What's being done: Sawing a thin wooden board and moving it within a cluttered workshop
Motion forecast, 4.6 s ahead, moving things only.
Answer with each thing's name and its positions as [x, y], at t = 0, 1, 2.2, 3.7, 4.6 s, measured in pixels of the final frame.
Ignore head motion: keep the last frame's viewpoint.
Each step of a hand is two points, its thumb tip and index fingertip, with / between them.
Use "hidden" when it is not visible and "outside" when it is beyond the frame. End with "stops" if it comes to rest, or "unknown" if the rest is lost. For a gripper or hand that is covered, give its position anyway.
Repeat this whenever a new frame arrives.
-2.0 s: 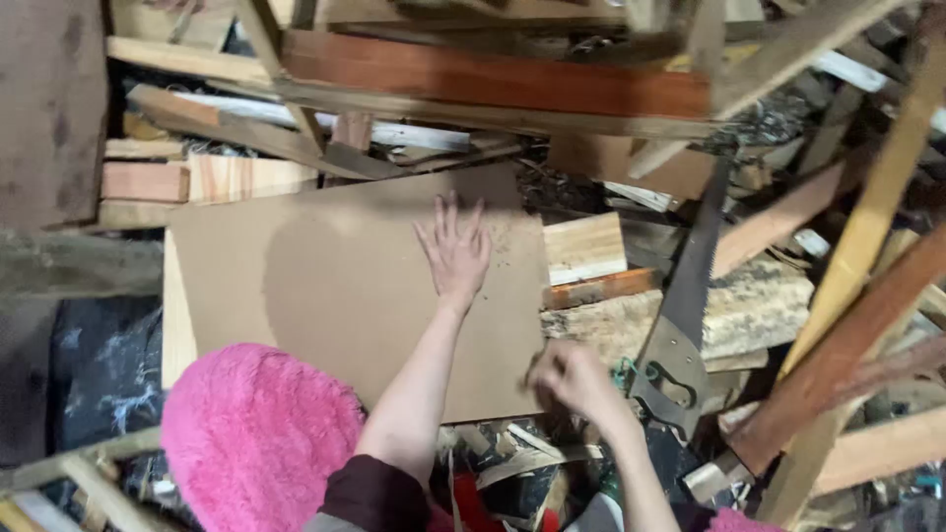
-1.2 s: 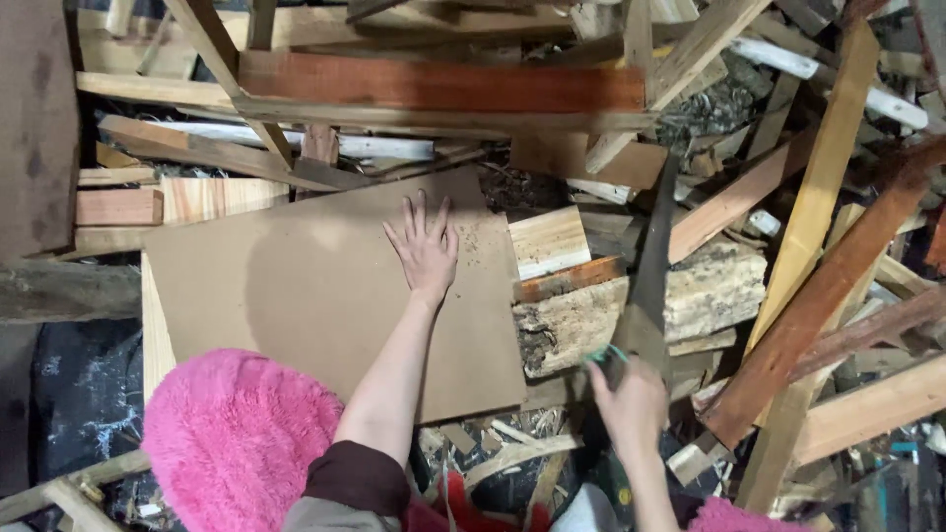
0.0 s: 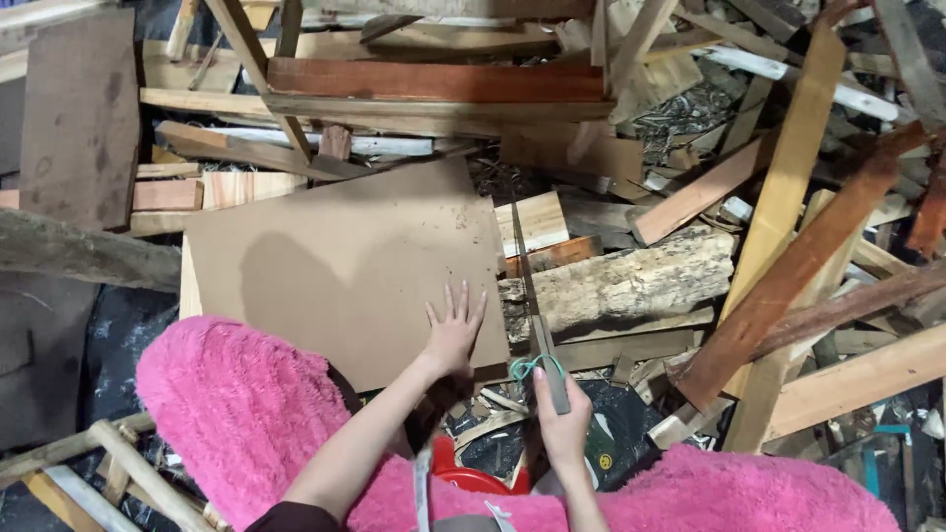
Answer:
hand saw with teal cord: [538, 318] [486, 287] [492, 298] [489, 285] [489, 296]
left hand: [470, 368]/[485, 291] [456, 245]/[437, 216] [457, 239]/[436, 206] stops
right hand: [539, 376]/[536, 382] [502, 356]/[503, 352] [515, 371]/[512, 370] [508, 354]/[511, 381] [511, 368]/[513, 395]

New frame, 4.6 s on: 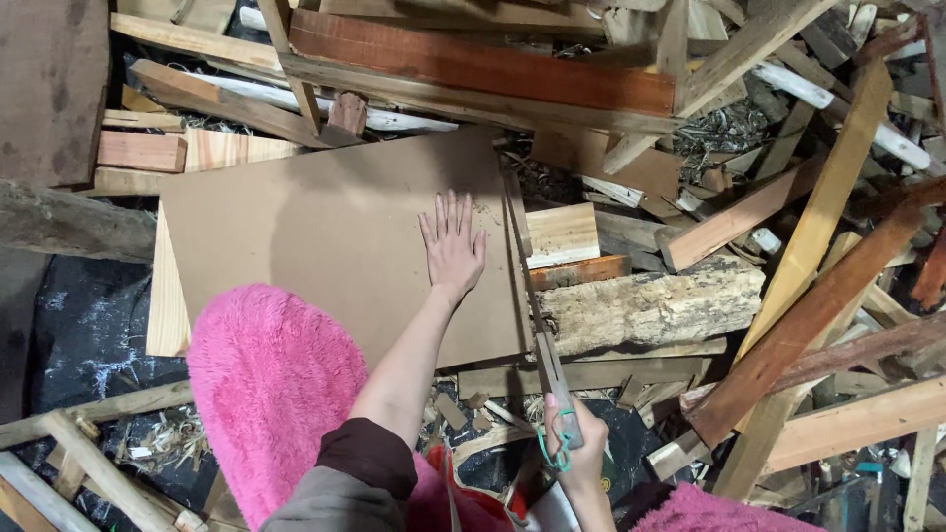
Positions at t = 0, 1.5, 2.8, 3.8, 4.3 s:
right hand: [549, 401]/[547, 429] [547, 392]/[546, 426] [566, 415]/[562, 447] [551, 394]/[553, 429] [547, 380]/[548, 419]

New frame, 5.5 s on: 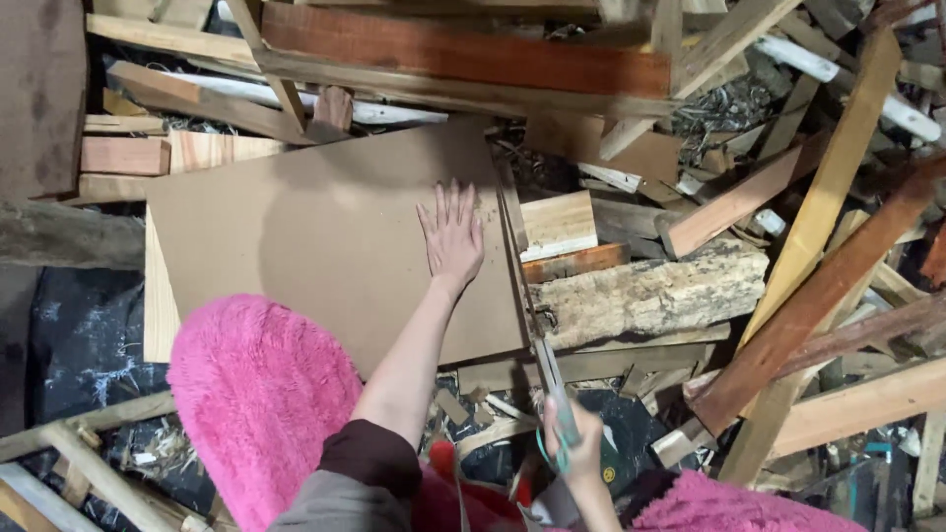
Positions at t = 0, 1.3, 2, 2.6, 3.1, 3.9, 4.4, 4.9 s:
hand saw with teal cord: [529, 310] [514, 237] [514, 259] [523, 304] [524, 266] [531, 316] [538, 323] [533, 306]
right hand: [549, 401]/[539, 416] [523, 301]/[527, 332] [518, 327]/[516, 339] [530, 382]/[530, 408] [532, 325]/[538, 359] [542, 399]/[543, 421] [552, 409]/[552, 439] [545, 379]/[543, 407]

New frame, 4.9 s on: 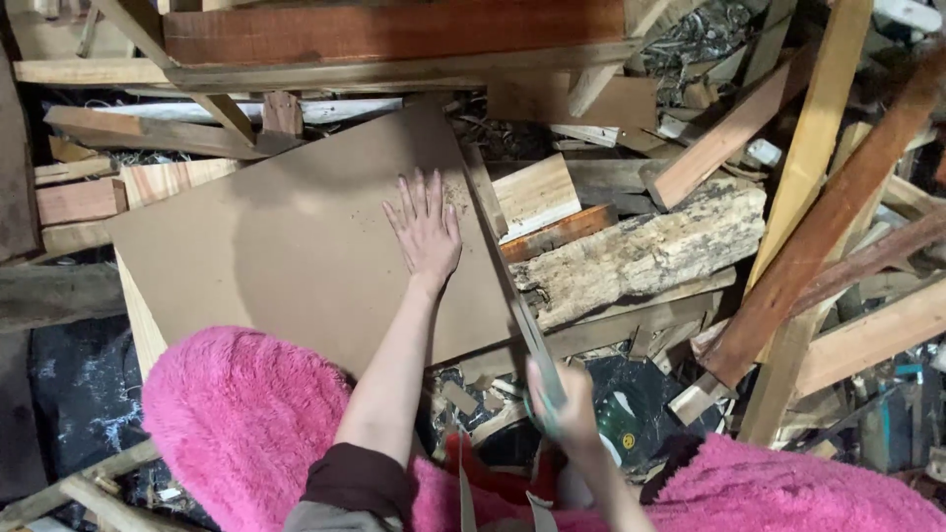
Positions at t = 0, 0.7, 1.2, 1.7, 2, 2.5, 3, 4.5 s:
hand saw with teal cord: [511, 296] [527, 297] [514, 293] [519, 296] [487, 240] [495, 253] stops
right hand: [531, 372]/[533, 400] [554, 390]/[554, 411] [542, 384]/[551, 413] [544, 379]/[554, 410] [490, 291]/[504, 317] [506, 309]/[514, 337] [512, 305]/[516, 331] [521, 314]/[522, 340]

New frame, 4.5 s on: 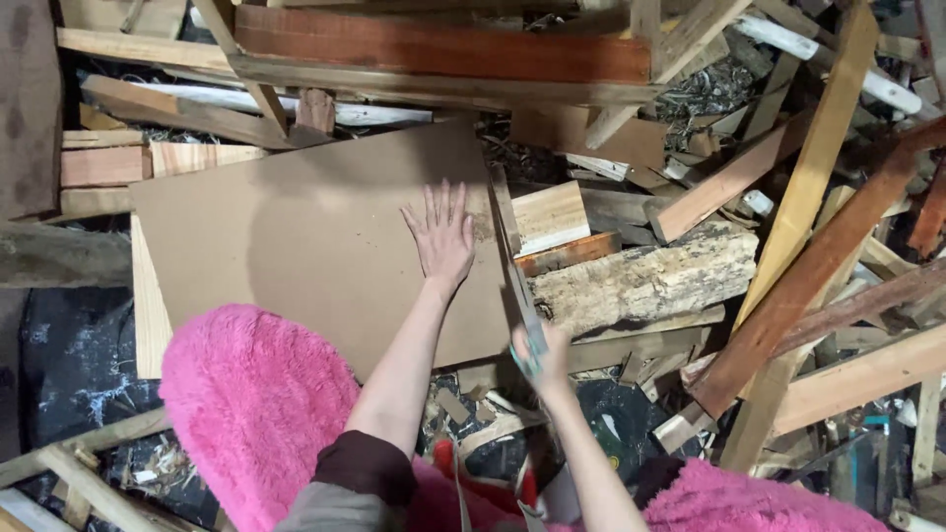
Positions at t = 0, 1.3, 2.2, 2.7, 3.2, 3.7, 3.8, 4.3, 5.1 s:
hand saw with teal cord: [511, 266] [520, 313] [573, 337] [670, 342] [679, 249] [658, 275] stops
thin light-brown board: [325, 260] [325, 260] [325, 260] [325, 260] [325, 260] [325, 260] [325, 260] [322, 273] [317, 296]
left hand: [471, 219]/[461, 185] [469, 215]/[457, 181] [465, 215]/[451, 183] [463, 216]/[451, 183] [460, 221]/[453, 186] [450, 230]/[440, 195] [443, 240]/[439, 211] [445, 281]/[407, 242] [364, 232]/[319, 216]
right hand: [526, 327]/[526, 352] [532, 403]/[531, 430] [652, 438]/[651, 451] [642, 425]/[651, 429] [595, 307]/[609, 301] [499, 381]/[503, 385] [500, 365]/[492, 372] [499, 351]/[488, 353] [488, 360]/[482, 374]

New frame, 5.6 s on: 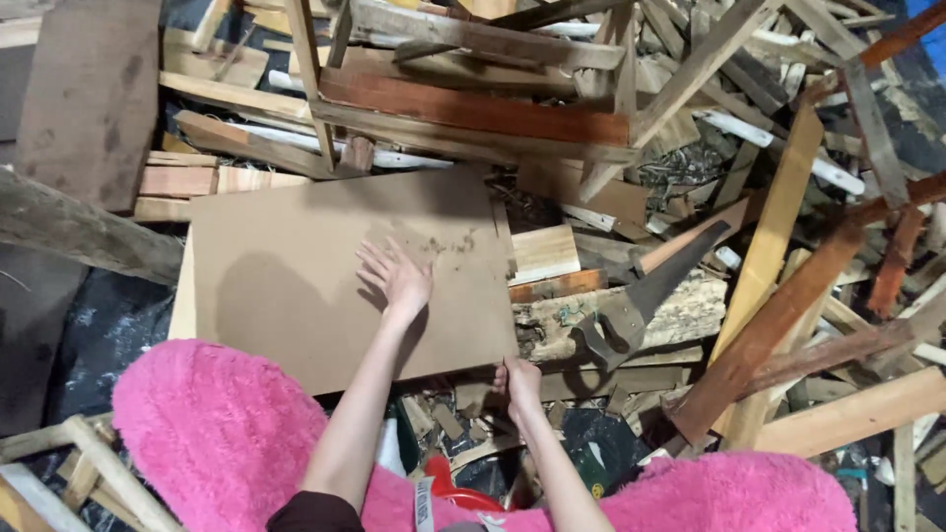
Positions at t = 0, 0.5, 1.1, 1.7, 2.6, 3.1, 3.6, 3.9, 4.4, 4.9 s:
hand saw with teal cord: [649, 294] [654, 288] [654, 306] [557, 328] [536, 330] [537, 329] [528, 323] [520, 281] [515, 269] [515, 259]
left hand: [428, 264]/[386, 239] [483, 265]/[478, 237] [487, 254]/[476, 226] [484, 248]/[471, 220] [485, 245]/[473, 216] [486, 245]/[476, 216] [489, 246]/[479, 220] [487, 246]/[477, 219] [487, 246]/[478, 220] [485, 239]/[477, 213]
right hand: [509, 356]/[502, 364] [567, 349]/[586, 337] [638, 342]/[646, 346] [579, 420]/[573, 417] [554, 424]/[552, 424] [549, 416]/[544, 434] [539, 421]/[544, 451] [527, 354]/[530, 377] [510, 343]/[519, 367] [512, 330]/[521, 351]

